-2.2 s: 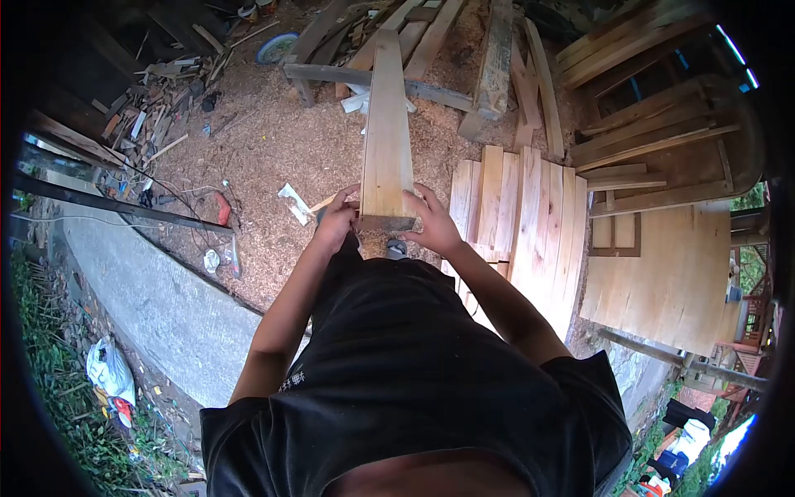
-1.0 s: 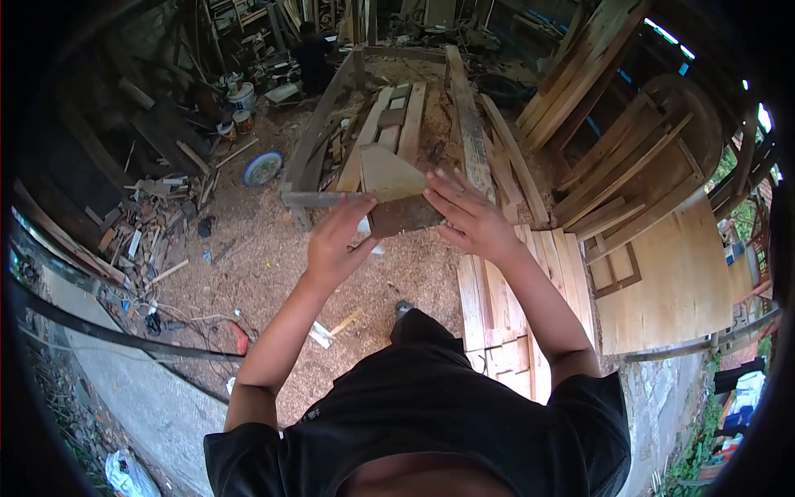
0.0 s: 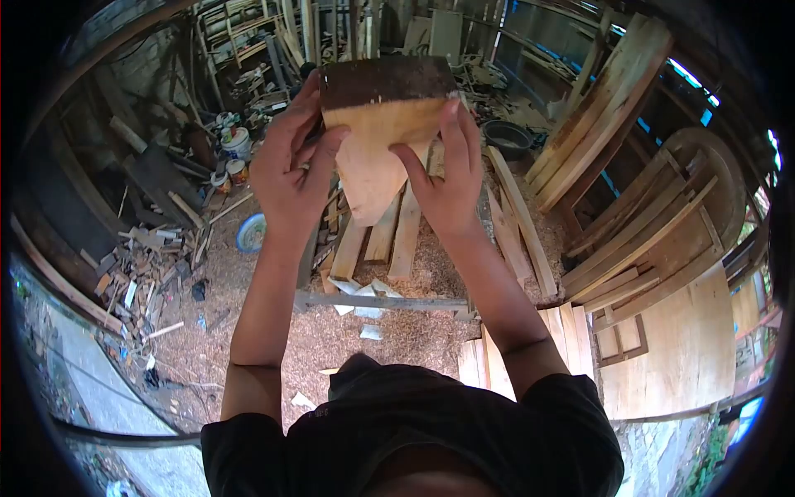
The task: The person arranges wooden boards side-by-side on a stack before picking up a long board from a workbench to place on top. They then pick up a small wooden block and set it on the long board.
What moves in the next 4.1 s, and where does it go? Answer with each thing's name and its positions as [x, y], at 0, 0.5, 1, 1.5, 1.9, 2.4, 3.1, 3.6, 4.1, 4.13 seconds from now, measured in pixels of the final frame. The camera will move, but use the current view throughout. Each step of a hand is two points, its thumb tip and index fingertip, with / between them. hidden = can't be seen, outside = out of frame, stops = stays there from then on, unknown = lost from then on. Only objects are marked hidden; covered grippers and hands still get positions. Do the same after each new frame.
long pale wooden board with dark end: [379, 155] [411, 100] [433, 70] [438, 68] [416, 65] [402, 56] [409, 93] [391, 120] [395, 131] [395, 133]
left hand: [340, 134]/[320, 100] [386, 108]/[380, 78] [415, 117]/[400, 81] [401, 117]/[397, 83] [385, 121]/[400, 61] [402, 108]/[395, 51] [418, 122]/[416, 61] [385, 170]/[384, 113] [389, 172]/[391, 121] [390, 172]/[392, 122]
right hand: [397, 147]/[444, 100] [432, 92]/[471, 53] [440, 85]/[490, 38] [427, 78]/[480, 42] [423, 81]/[450, 43] [438, 54]/outside [446, 80]/[420, 55] [426, 91]/[400, 69] [420, 120]/[398, 92] [414, 125]/[396, 99]

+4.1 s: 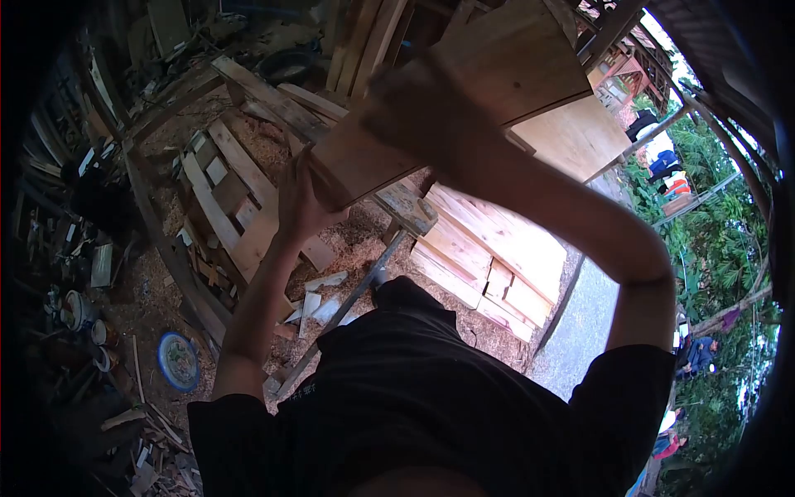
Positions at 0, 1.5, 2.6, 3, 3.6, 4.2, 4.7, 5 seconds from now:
long pale wooden board with dark end: [354, 158] [382, 165] [363, 209] [403, 223] [432, 227] [483, 260] [533, 277] [551, 272]
left hand: [343, 201]/[311, 143] [326, 219]/[304, 176] [319, 244]/[312, 203] [345, 249]/[349, 215] [385, 242]/[393, 215] [436, 269]/[449, 239] [496, 282]/[508, 256] [531, 273]/[540, 253]
right hand: [422, 142]/[372, 119] [350, 196]/[328, 180] [395, 216]/[373, 195] [441, 226]/[423, 205] [473, 242]/[457, 219] [517, 276]/[507, 254] [556, 292]/[555, 270] [571, 291]/[571, 273]

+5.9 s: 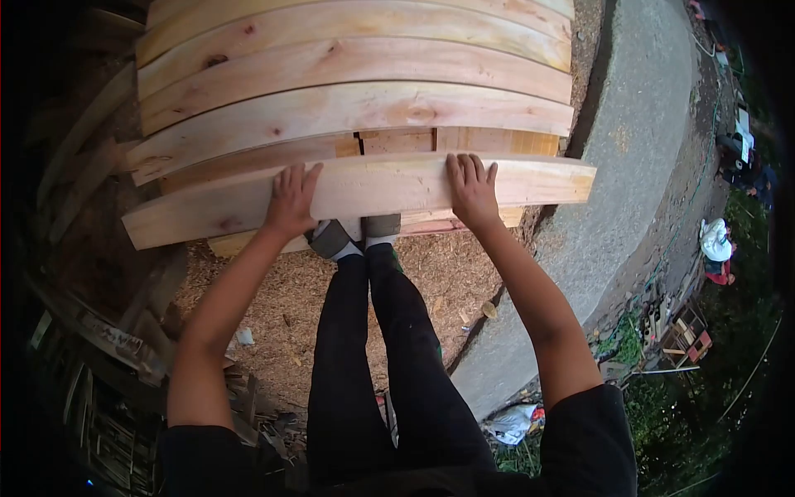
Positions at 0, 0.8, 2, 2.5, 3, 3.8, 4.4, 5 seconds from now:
long pale wooden board with dark end: [379, 185] [361, 158] [250, 178] [246, 174] [244, 184] [239, 195] [300, 163] [331, 158]
left hand: [311, 216]/[319, 164] [312, 187]/[321, 144] [222, 207]/[200, 190] [215, 200]/[191, 188] [149, 205]/[135, 211] [159, 200]/[149, 202] [266, 205]/[250, 171] [269, 180]/[272, 147]
right hand: [460, 187]/[452, 154] [444, 165]/[433, 133] [303, 192]/[298, 161] [302, 184]/[299, 157] [206, 204]/[190, 191] [204, 208]/[175, 192] [338, 185]/[339, 144] [362, 172]/[351, 144]

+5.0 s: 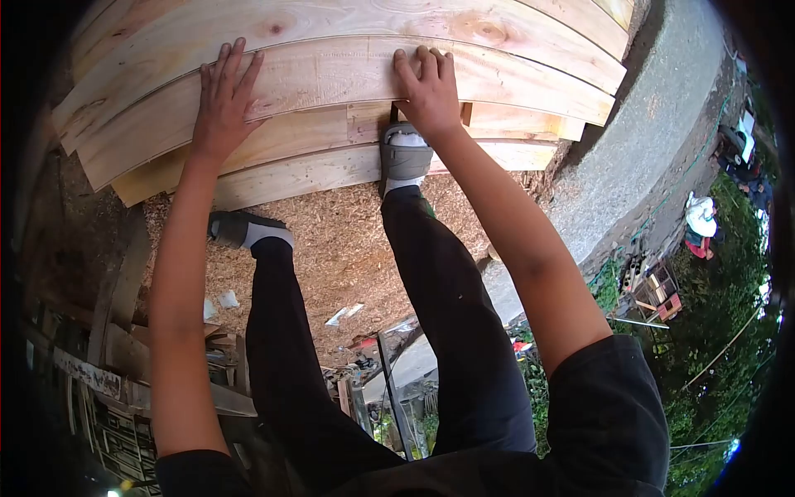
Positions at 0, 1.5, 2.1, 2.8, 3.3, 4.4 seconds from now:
long pale wooden board with dark end: [360, 71] [166, 175] stops
left hand: [256, 106]/[266, 53] [377, 483]/[341, 483] [353, 487]/[338, 486] outside outside/[289, 496] [171, 402]/[169, 394]
right hand: [402, 95]/[395, 53] [511, 494]/outside outside outside outside [147, 405]/[135, 398]

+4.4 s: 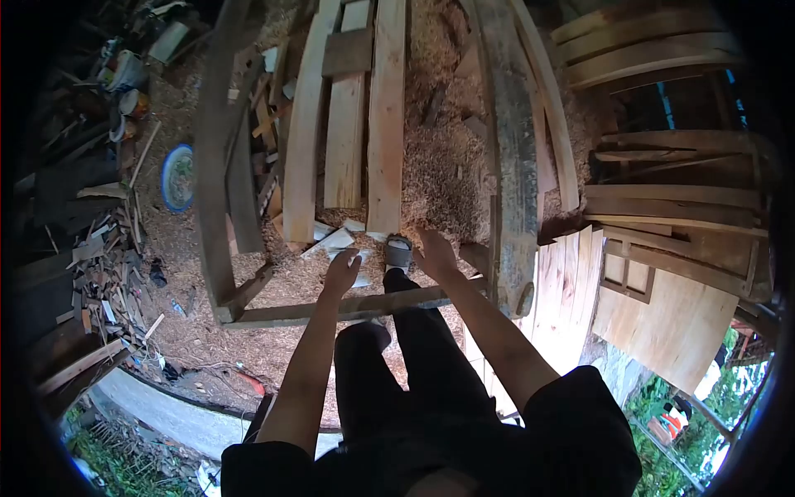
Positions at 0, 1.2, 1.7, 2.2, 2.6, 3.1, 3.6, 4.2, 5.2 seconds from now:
long pale wooden board with knots: [388, 106] [389, 122] [407, 165] [407, 311] [414, 361] [421, 388] [425, 428] stops
left hand: [360, 257]/[357, 250] [371, 207]/[376, 210] [392, 307]/[395, 298] [399, 418]/[395, 402] [408, 450]/[401, 436] [412, 462]/[408, 449] [417, 486]/[412, 474] [409, 484]/[412, 472] [399, 482]/[412, 475]
right hand: [414, 249]/[418, 227] [397, 190]/[411, 172] [428, 285]/[446, 260] [425, 400]/[436, 380] [427, 434]/[440, 416] [435, 448]/[443, 433] [436, 477]/[441, 465] [435, 475]/[441, 464] [412, 483]/[435, 474]

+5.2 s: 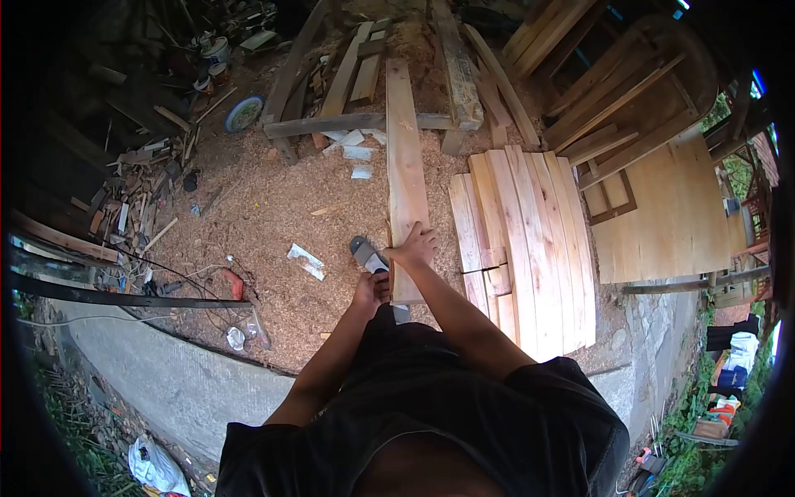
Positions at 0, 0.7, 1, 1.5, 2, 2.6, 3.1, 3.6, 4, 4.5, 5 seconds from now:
long pale wooden board with knots: [405, 168] [400, 161] [397, 156] [392, 144] [400, 140] [418, 141] [419, 144] [417, 143] [419, 140] [414, 145] [417, 137]
left hand: [369, 271]/[389, 273] [373, 261]/[392, 269] [355, 236]/[366, 247] [335, 207]/[337, 207] [366, 191]/[376, 176] [410, 142]/[413, 135] [387, 143]/[421, 127] [398, 129]/[429, 123] [397, 132]/[422, 129] [397, 141]/[419, 140] [395, 110]/[424, 110]
right hand: [385, 252]/[418, 226] [387, 231]/[419, 205] [388, 228]/[416, 202] [388, 228]/[413, 199] [396, 226]/[421, 198] [421, 220]/[443, 193] [426, 219]/[447, 195] [425, 226]/[442, 203] [396, 158]/[428, 147] [414, 169]/[433, 157] [416, 166]/[435, 155]

